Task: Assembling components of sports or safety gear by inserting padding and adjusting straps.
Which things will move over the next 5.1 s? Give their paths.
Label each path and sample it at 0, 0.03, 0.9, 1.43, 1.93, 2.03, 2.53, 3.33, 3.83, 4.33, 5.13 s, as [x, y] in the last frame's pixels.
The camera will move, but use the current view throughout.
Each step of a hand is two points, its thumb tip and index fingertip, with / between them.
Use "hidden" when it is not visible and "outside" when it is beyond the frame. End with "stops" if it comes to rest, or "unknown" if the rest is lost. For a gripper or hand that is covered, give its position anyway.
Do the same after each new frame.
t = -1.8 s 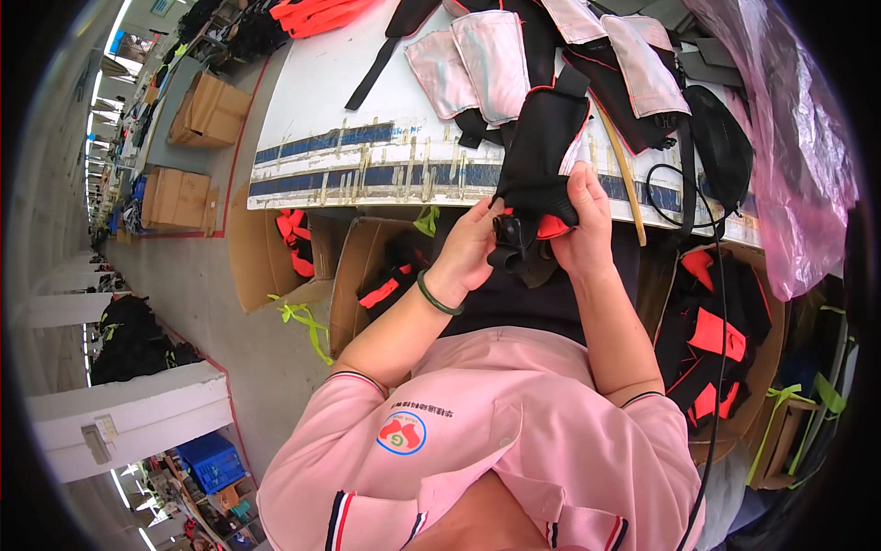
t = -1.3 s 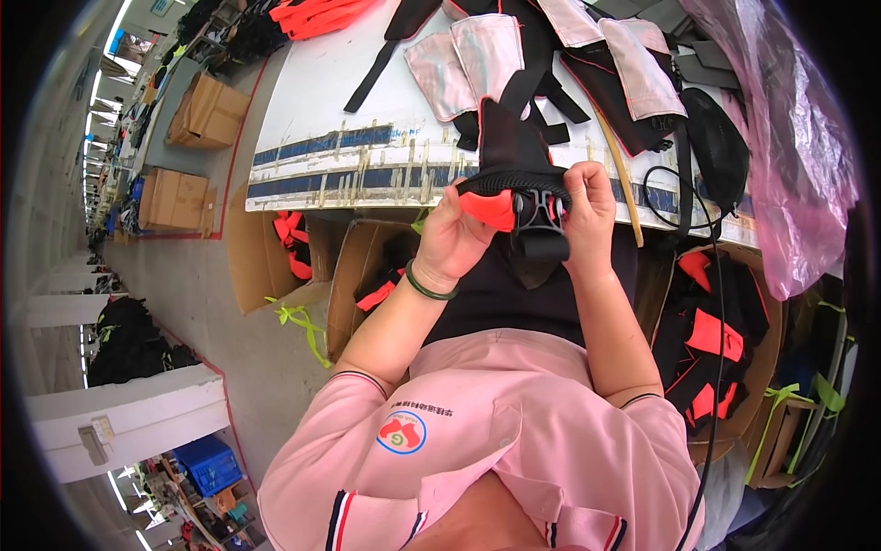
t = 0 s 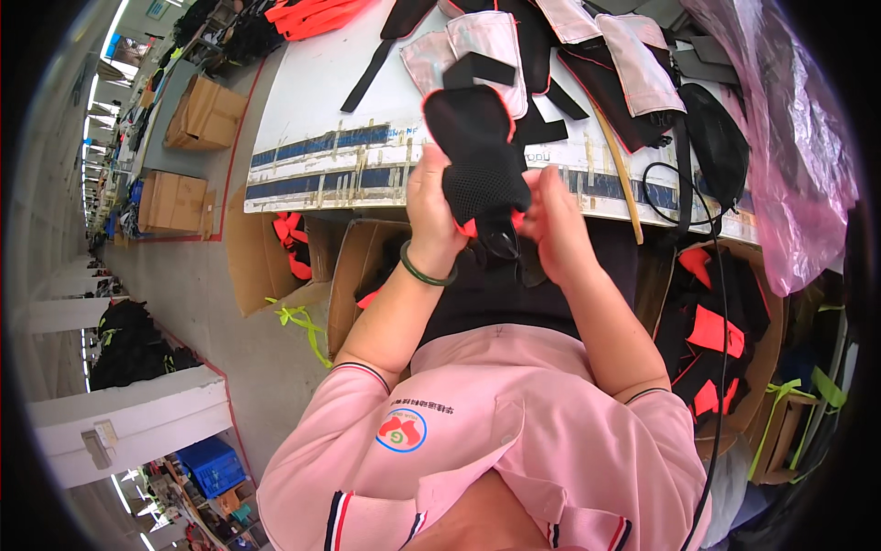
black and orange padded strap: [479, 163] [476, 163] [494, 179] [504, 180] [492, 215] [486, 215] [424, 140] [294, 247] [402, 303] hidden hidden
black and orange padded strap: [487, 41] [487, 41] [487, 41] [487, 41] [487, 41] [487, 41] [487, 41] [487, 41] [488, 66] [484, 95] [501, 130]
left hand: [429, 147]/[472, 149] [425, 146]/[468, 149] [463, 162]/[461, 184] [492, 162]/[480, 157] [512, 204]/[496, 206] [505, 198]/[492, 202] [407, 87]/[397, 99] [257, 205]/[250, 218] [361, 213]/[354, 202] [464, 153]/[447, 107] [508, 192]/[495, 154]
right hand: [545, 165]/[529, 169] [537, 172]/[519, 178] [491, 216]/[485, 233] [495, 238]/[496, 245] [479, 264]/[496, 268] [476, 259]/[492, 260] [445, 221]/[463, 243] [421, 290]/[434, 287] [509, 114]/[524, 108] [487, 117]/[492, 124] [546, 194]/[548, 157]

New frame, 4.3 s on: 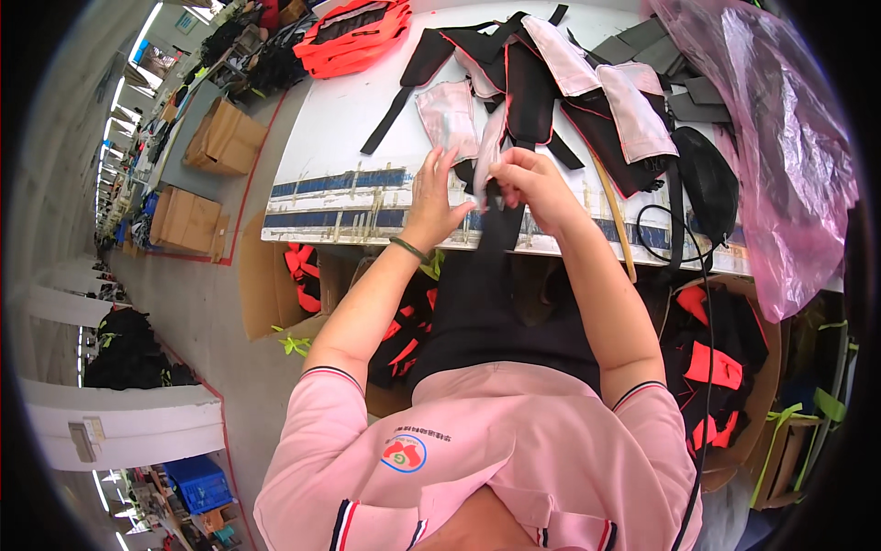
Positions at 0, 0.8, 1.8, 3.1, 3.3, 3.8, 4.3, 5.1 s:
black and orange padded strap: [490, 149] [503, 179] [496, 184] [508, 207] [505, 225] [510, 222] [489, 218] [491, 206]
left hand: [473, 199]/[459, 156] [511, 236]/[500, 201] [472, 224]/[469, 209] [481, 226]/[502, 219] [467, 230]/[505, 222] [467, 220]/[491, 228] [434, 200]/[477, 197] [448, 191]/[475, 183]
right hand: [493, 167]/[498, 174] [546, 238]/[548, 204] [525, 227]/[518, 213] [543, 215]/[530, 212] [547, 215]/[537, 209] [551, 202]/[533, 197] [543, 207]/[531, 206] [536, 202]/[514, 206]

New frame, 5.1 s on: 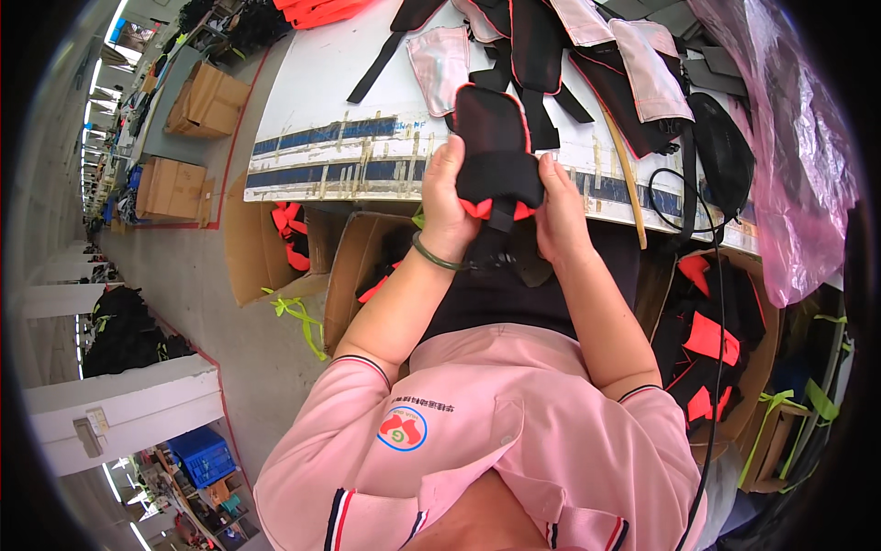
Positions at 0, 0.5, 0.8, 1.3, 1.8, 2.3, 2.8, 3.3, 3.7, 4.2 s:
black and orange padded strap: [496, 158] [507, 148] [505, 170] [487, 157] [398, 151] [306, 242] [400, 313] hidden hidden hidden
black and orange padded strap: [439, 69] [439, 69] [439, 69] [439, 69] [439, 69] [439, 69] [439, 69] [456, 102] [489, 136] [488, 140]
left hand: [447, 141]/[477, 133] [489, 157]/[488, 142] [492, 155]/[491, 173] [487, 144]/[480, 152] [375, 108]/[368, 121] [266, 192]/[258, 208] [354, 186]/[339, 168] [424, 101]/[424, 84] [487, 173]/[468, 135] [511, 210]/[496, 161]
right hand: [546, 157]/[521, 159] [493, 195]/[513, 178] [480, 212]/[510, 184] [478, 201]/[507, 171] [448, 243]/[455, 248] [410, 321]/[417, 323] [463, 164]/[463, 152] [555, 131]/[544, 81] [534, 210]/[539, 169] [525, 200]/[521, 179]

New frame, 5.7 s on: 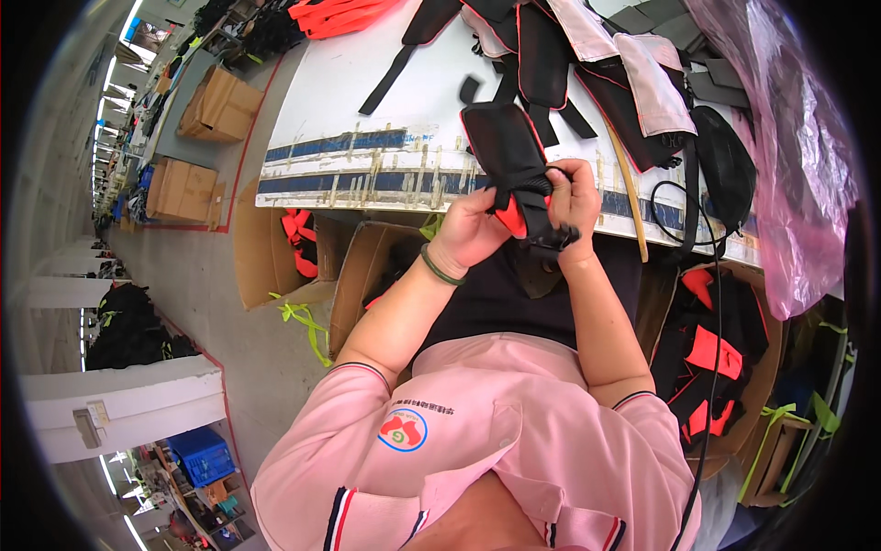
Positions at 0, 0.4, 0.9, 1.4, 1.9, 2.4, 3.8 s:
black and orange padded strap: [511, 168] [519, 170] [539, 163] [507, 174] [519, 180] [494, 171] [459, 161]
left hand: [497, 187]/[527, 178] [493, 182]/[517, 177] [494, 183]/[513, 186] [449, 164]/[483, 162] [452, 161]/[476, 164] [444, 149]/[468, 160] [457, 134]/[453, 142]
right hand: [551, 169]/[554, 168] [551, 159]/[537, 160] [576, 155]/[560, 158] [551, 168]/[545, 169] [563, 171]/[546, 172] [555, 163]/[527, 171] [478, 216]/[500, 206]

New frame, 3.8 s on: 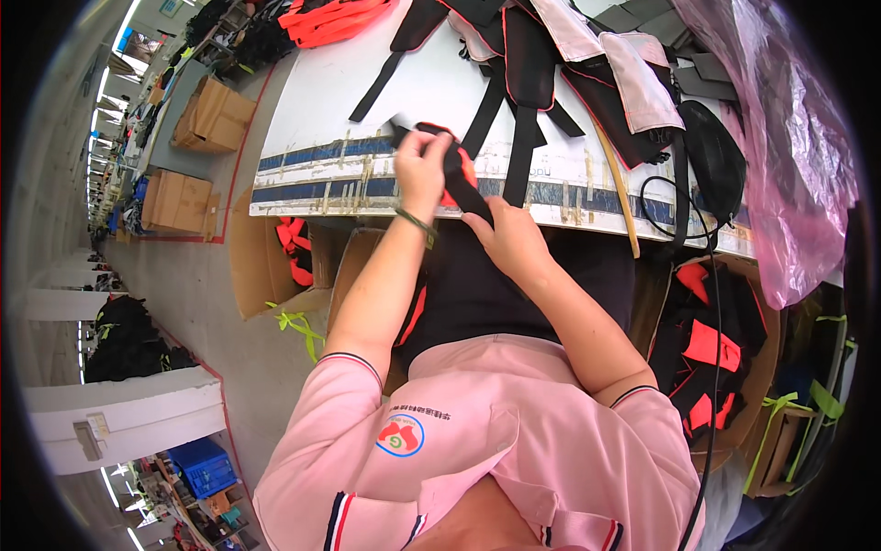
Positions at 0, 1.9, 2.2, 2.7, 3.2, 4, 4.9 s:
black and orange padded strap: [529, 58] [501, 82] [446, 114] [482, 172] [477, 170] [489, 179] [484, 188]
left hand: [448, 138]/[444, 147] [454, 192]/[429, 138] [477, 141]/[468, 112] [490, 214]/[481, 184] [501, 245]/[492, 193] [464, 207]/[467, 192] [447, 184]/[476, 183]
right hand: [470, 219]/[492, 208] [488, 142]/[487, 108] [509, 147]/[499, 95] [520, 245]/[522, 201] [512, 234]/[511, 208] [506, 196]/[505, 192] [520, 189]/[510, 195]

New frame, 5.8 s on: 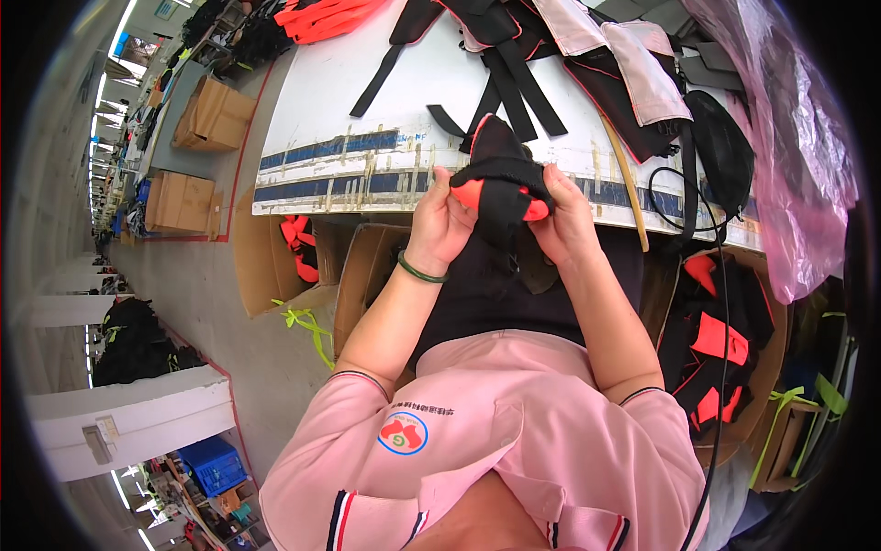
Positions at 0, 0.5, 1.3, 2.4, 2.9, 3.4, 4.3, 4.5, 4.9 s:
black and orange padded strap: [500, 174] [480, 155] [495, 163] [499, 161] [480, 153] [493, 176] [371, 166] [343, 177] [301, 267]
left hand: [431, 171]/[470, 167] [418, 146]/[465, 138] [434, 171]/[455, 157] [447, 165]/[469, 150] [466, 160]/[459, 151] [460, 156]/[486, 160] [352, 123]/[347, 136] [310, 140]/[306, 153] [259, 246]/[256, 260]
right hand: [548, 161]/[534, 168] [535, 161]/[518, 167] [558, 159]/[544, 159] [556, 158]/[537, 162] [503, 195]/[515, 168] [489, 198]/[500, 164] [447, 265]/[453, 276] [439, 291]/[446, 299] [464, 266]/[458, 246]

